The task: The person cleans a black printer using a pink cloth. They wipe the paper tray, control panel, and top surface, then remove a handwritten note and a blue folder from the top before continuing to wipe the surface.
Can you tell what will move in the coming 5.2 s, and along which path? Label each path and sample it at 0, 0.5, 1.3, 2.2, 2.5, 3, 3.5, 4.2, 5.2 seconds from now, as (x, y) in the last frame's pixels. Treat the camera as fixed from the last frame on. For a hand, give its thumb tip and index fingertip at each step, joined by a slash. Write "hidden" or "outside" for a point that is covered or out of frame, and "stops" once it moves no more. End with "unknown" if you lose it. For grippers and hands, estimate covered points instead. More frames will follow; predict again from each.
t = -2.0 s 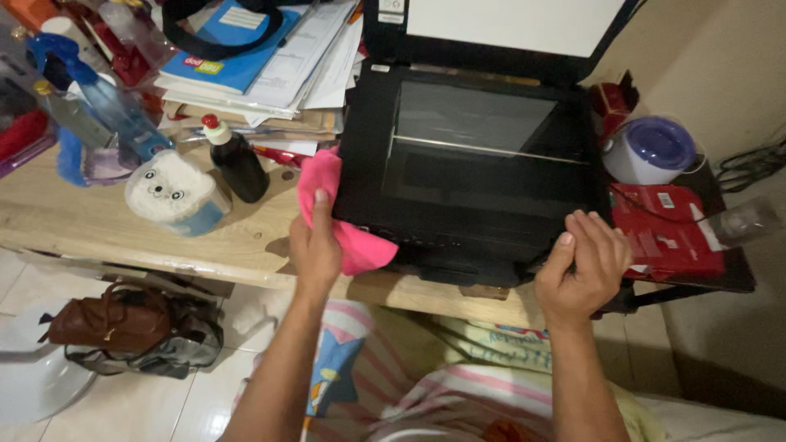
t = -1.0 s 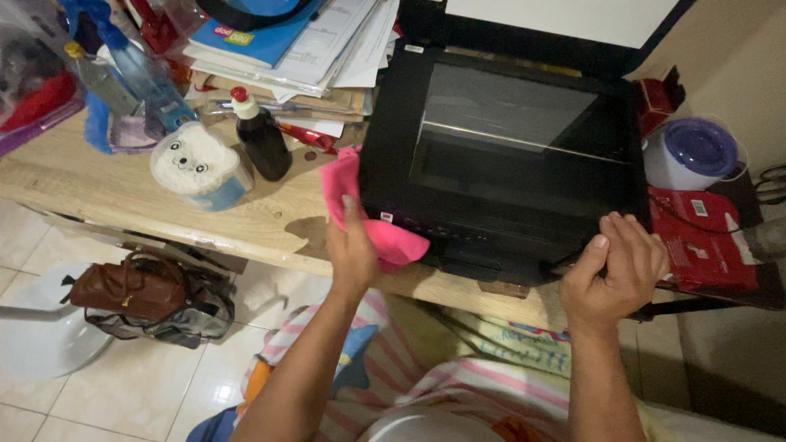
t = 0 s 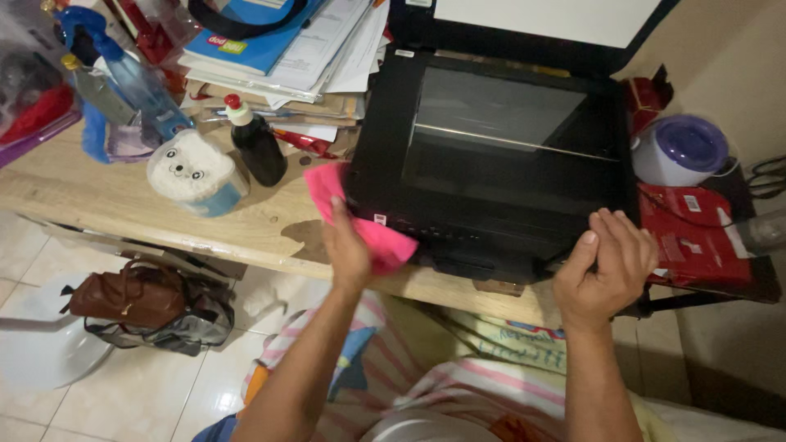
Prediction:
pink cloth: (357, 223) (362, 237) (378, 257) (349, 232) (368, 248) (359, 244) (342, 194) (341, 180) (490, 250)
left hand: (338, 199)/(358, 194) (373, 246)/(355, 217) (378, 270)/(378, 234) (356, 241)/(351, 219) (382, 251)/(380, 235) (358, 235)/(356, 231) (334, 166)/(343, 196) (343, 142)/(355, 153) (489, 248)/(498, 241)
right hand: (593, 234)/(590, 221) (593, 234)/(591, 221) (595, 235)/(592, 218) (595, 232)/(594, 220) (595, 234)/(594, 221) (593, 235)/(593, 221) (593, 234)/(592, 222) (590, 235)/(592, 219) (497, 324)/(548, 264)

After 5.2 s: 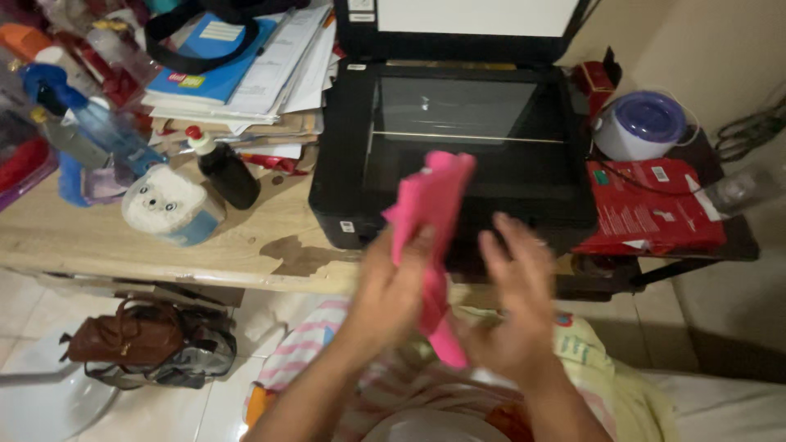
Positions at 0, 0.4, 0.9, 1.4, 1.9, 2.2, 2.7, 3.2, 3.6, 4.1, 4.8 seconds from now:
pink cloth: (431, 233) (517, 246) (549, 209) (597, 239) (583, 232) (586, 221) (595, 237) (562, 242) (548, 226) (551, 217) (530, 112)
left hand: (427, 231)/(441, 225) (490, 253)/(504, 233) (489, 245)/(506, 214) (546, 253)/(561, 216) (544, 245)/(557, 214) (547, 249)/(557, 216) (549, 243)/(547, 219) (549, 233)/(541, 218) (566, 238)/(563, 194) (563, 231)/(560, 190) (570, 219)/(564, 189)
right hand: (453, 304)/(488, 240) (509, 273)/(540, 229) (522, 245)/(528, 200) (589, 247)/(607, 224) (578, 263)/(602, 228) (587, 262)/(605, 211) (600, 248)/(616, 212) (544, 263)/(538, 247) (538, 252)/(520, 245) (519, 250)/(526, 222) (532, 120)/(518, 116)

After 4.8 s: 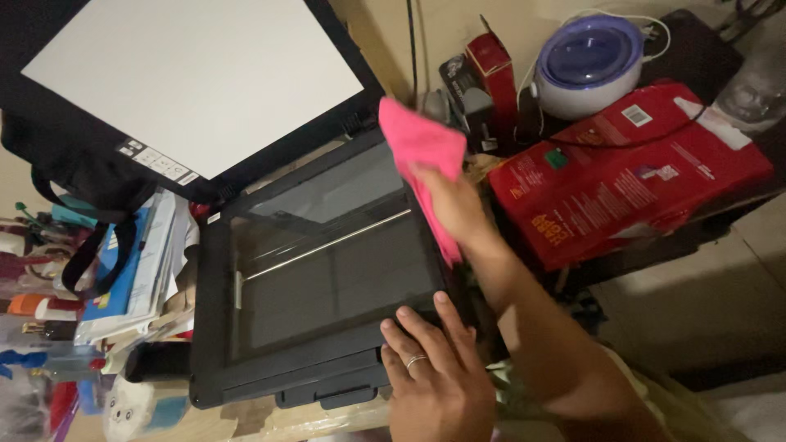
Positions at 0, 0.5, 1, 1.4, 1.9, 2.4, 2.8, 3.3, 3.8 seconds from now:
pink cloth: (424, 160) (449, 172) (519, 261) (498, 330) (387, 384) (408, 372) (364, 383) (403, 374) (438, 358)
left hand: (462, 322)/(435, 293) (449, 335)/(434, 292) (451, 378)/(448, 321) (380, 386)/(357, 361) (280, 414)/(264, 399) (268, 418)/(258, 398) (277, 420)/(265, 392) (272, 417)/(264, 396) (282, 402)/(281, 412)
right hand: (425, 171)/(418, 167) (440, 178)/(438, 171) (515, 272)/(504, 254) (490, 344)/(487, 300) (372, 427)/(350, 370) (401, 412)/(381, 350) (351, 420)/(328, 364) (402, 416)/(375, 346) (427, 397)/(410, 339)

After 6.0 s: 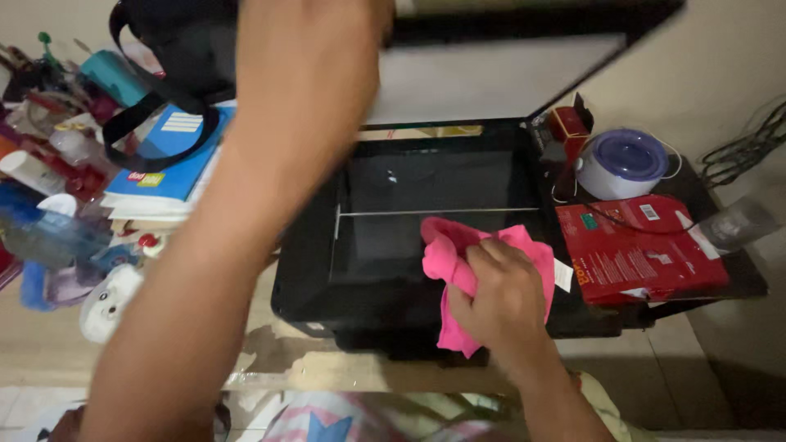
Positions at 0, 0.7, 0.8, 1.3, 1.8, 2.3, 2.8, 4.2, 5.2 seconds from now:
pink cloth: (485, 273) (453, 315) (451, 311) (444, 283) (446, 314) (458, 372) (462, 383) (407, 259) (534, 266)
black printer scanner lid: hidden (424, 201) (423, 198) (422, 225) stops
right hand: (456, 279)/(468, 258) (462, 305)/(445, 289) (463, 303)/(447, 289) (459, 275)/(448, 253) (461, 306)/(449, 289) (484, 345)/(466, 334) (484, 358)/(473, 347) (377, 302)/(365, 249) (529, 273)/(548, 233)

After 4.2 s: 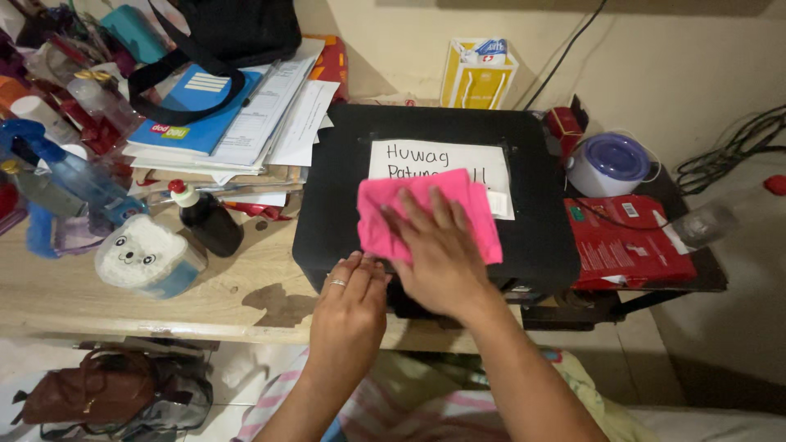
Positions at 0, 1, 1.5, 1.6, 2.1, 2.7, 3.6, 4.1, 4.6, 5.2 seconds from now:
pink cloth: (427, 216) (540, 233) (546, 222) stops
left hand: (384, 284)/(378, 266) (470, 240)/(447, 222) (492, 222)/(478, 209) (502, 229)/(483, 212) (519, 212)/(516, 206) (523, 209)/(526, 195) (515, 218)/(520, 205) (521, 224)/(523, 202) (512, 211)/(525, 189) (506, 215)/(521, 205)
right hand: (396, 253)/(389, 204) (536, 239)/(555, 206) (552, 219)/(569, 200) (554, 219)/(569, 200) stops

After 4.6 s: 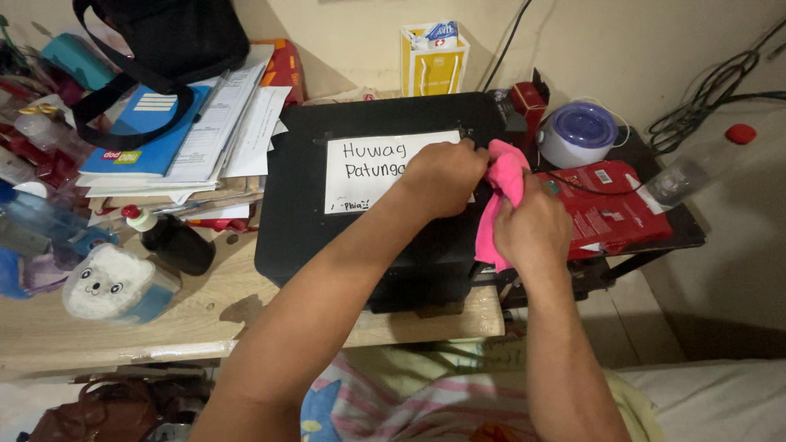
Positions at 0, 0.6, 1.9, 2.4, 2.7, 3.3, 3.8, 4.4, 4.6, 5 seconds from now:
pink cloth: (502, 196) (501, 199) (470, 192) (479, 186) (423, 210) (452, 194) (439, 211) (420, 210) (486, 173) (510, 244)
handwritten white paper note: (395, 169) (395, 170) (402, 141) (400, 141) (406, 139) (399, 144) (394, 145) (402, 136) (403, 140) (402, 164)
left hand: (466, 191)/(475, 167) (460, 196)/(473, 183) (395, 135)/(380, 148) (392, 134)/(377, 147) (394, 133)/(382, 144) (397, 137)/(382, 145) (398, 137)/(381, 143) (397, 126)/(387, 131) (399, 128)/(388, 134) (411, 136)/(395, 148)
right hand: (509, 198)/(523, 169) (510, 196)/(522, 171) (430, 200)/(431, 167) (464, 186)/(448, 159) (411, 234)/(385, 204) (422, 217)/(413, 183) (431, 226)/(407, 208) (403, 226)/(382, 209) (460, 186)/(440, 153) (541, 231)/(514, 210)

